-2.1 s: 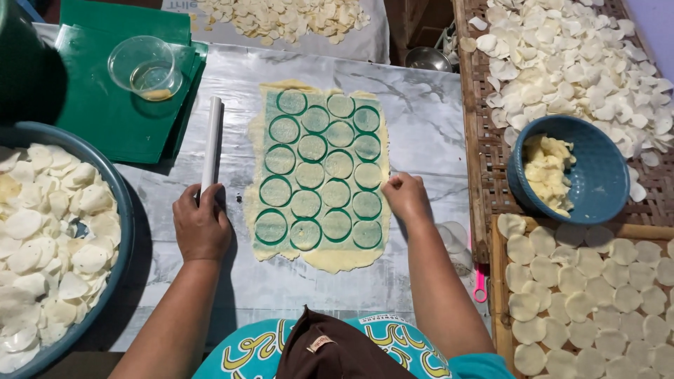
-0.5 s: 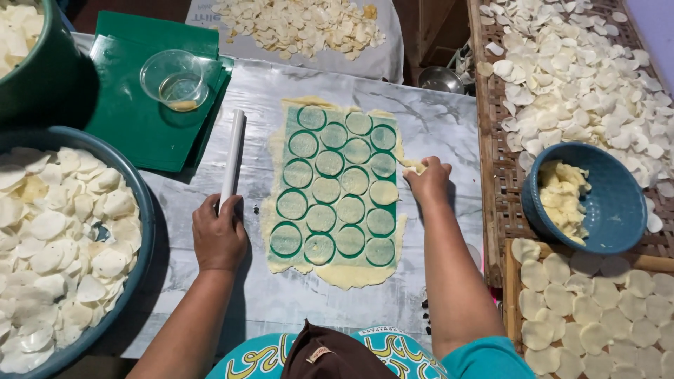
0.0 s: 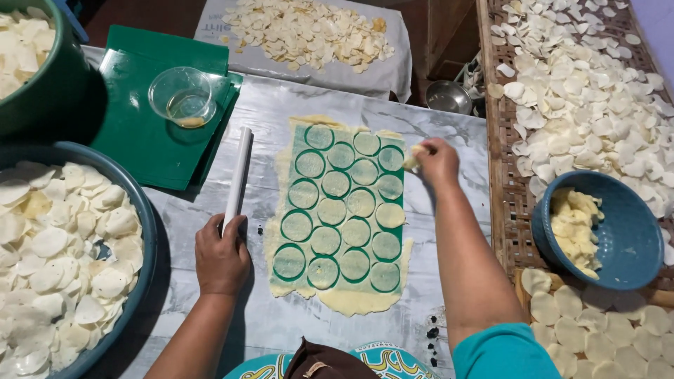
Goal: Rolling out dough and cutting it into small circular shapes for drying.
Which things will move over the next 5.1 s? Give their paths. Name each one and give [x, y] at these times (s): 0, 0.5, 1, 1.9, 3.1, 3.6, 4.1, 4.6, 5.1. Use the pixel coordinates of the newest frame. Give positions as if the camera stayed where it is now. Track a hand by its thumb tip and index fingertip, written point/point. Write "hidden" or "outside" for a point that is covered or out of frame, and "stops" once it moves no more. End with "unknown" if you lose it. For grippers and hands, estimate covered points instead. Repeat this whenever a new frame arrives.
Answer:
lump of dough trimmings: [415, 157] [404, 135] [375, 123] [336, 113] [277, 155] [242, 181] [278, 174] [239, 238] [382, 263]
right hand: [417, 156]/[419, 147] [404, 136]/[410, 124] [369, 128]/[385, 101] [326, 121]/[341, 107] [273, 150]/[285, 125] [241, 190]/[241, 171] [273, 182]/[290, 156] [241, 251]/[246, 227] [382, 290]/[391, 245]

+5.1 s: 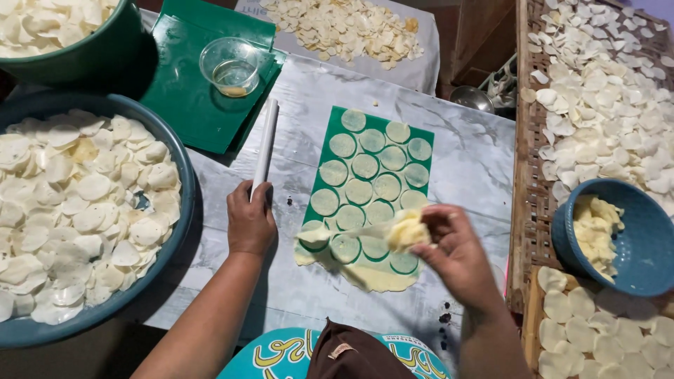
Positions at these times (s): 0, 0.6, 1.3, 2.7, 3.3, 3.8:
lump of dough trimmings: [408, 231] [461, 222] stops
strip of dough trimmings: [369, 274] [365, 272] [350, 251] [351, 276] [366, 276] [370, 276]
right hand: [408, 252]/[420, 212] [425, 219]/[421, 205] [358, 239]/[360, 235] [340, 295]/[358, 275] [375, 279]/[379, 282] [374, 274]/[376, 272]

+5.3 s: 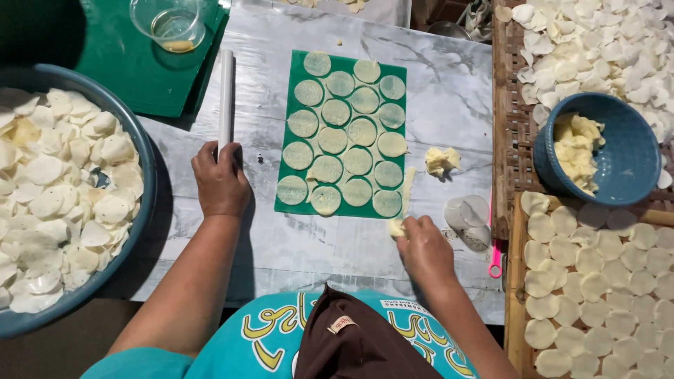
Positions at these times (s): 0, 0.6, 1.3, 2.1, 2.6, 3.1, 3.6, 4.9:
strip of dough trimmings: [398, 224] [410, 184] hidden hidden hidden hidden hidden hidden
small wad of dough scraps: hidden hidden hidden hidden [386, 132] [381, 128] [355, 125] [349, 127]
right hand: [401, 240]/[405, 229] [415, 193]/[417, 188] [446, 156]/[450, 151] [382, 158]/[384, 159] [397, 131]/[402, 116] [381, 129]/[384, 121] [367, 122]/[359, 113] [344, 128]/[348, 124]

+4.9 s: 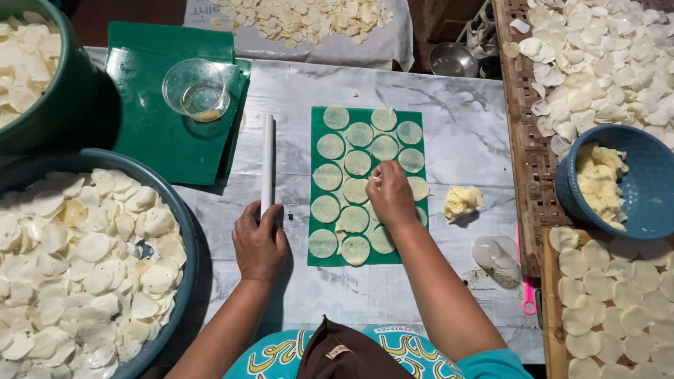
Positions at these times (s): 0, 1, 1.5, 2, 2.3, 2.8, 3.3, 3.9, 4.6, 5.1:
small wad of dough scraps: [376, 180] [400, 204] [400, 211] [377, 197] [381, 205] [380, 207] [382, 234] [376, 217] [379, 207] hidden
right hand: [372, 182]/[375, 178] [397, 204]/[402, 201] [386, 212]/[390, 209] [370, 199]/[372, 196] [368, 208]/[374, 206] [379, 210]/[372, 203] [373, 239]/[372, 233] [362, 221]/[367, 215] [369, 211]/[373, 205] [457, 194]/[471, 186]

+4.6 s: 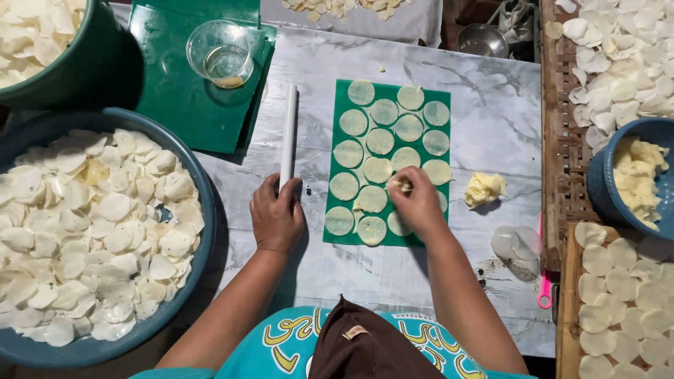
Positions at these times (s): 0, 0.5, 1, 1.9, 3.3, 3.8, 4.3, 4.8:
small wad of dough scraps: hidden hidden hidden [390, 131] [365, 159] [369, 176] [355, 183] [376, 202]
right hand: [390, 188]/[394, 183] [480, 179]/[496, 171] [491, 185]/[495, 181] [384, 131]/[387, 125] [360, 168]/[368, 148] [366, 189]/[373, 172] [353, 189]/[353, 183] [366, 213]/[370, 189]

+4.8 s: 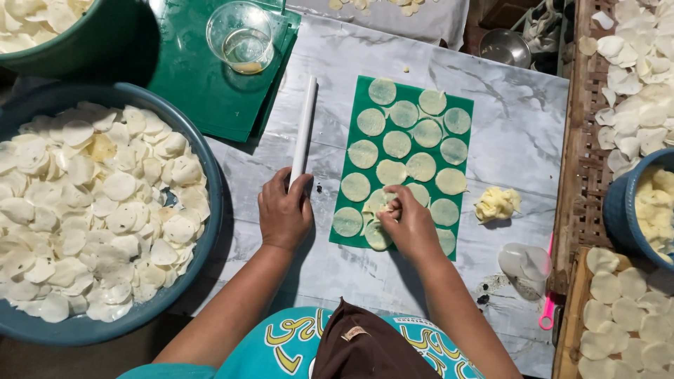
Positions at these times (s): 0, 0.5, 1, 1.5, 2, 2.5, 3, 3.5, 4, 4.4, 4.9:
lump of dough trimmings: [497, 204] [497, 204] [493, 206] [500, 208] [518, 191] [518, 191] [518, 191] [518, 191] [518, 191] [518, 191] [499, 201]
small wad of dough scraps: [390, 208] [380, 244] [509, 201] hidden hidden hidden hidden hidden hidden hidden hidden
small wad of dough scraps: hidden hidden hidden hidden hidden hidden [436, 102] [411, 116] [443, 96] [448, 129] hidden
right hand: [378, 218]/[385, 194] [378, 258]/[378, 245] [493, 206]/[510, 201] [516, 207]/[510, 201] [511, 169]/[511, 157] [443, 122]/[449, 118] [432, 110]/[435, 98] [414, 120]/[415, 117] [445, 102]/[451, 95] [446, 135]/[449, 129] [508, 197]/[500, 193]

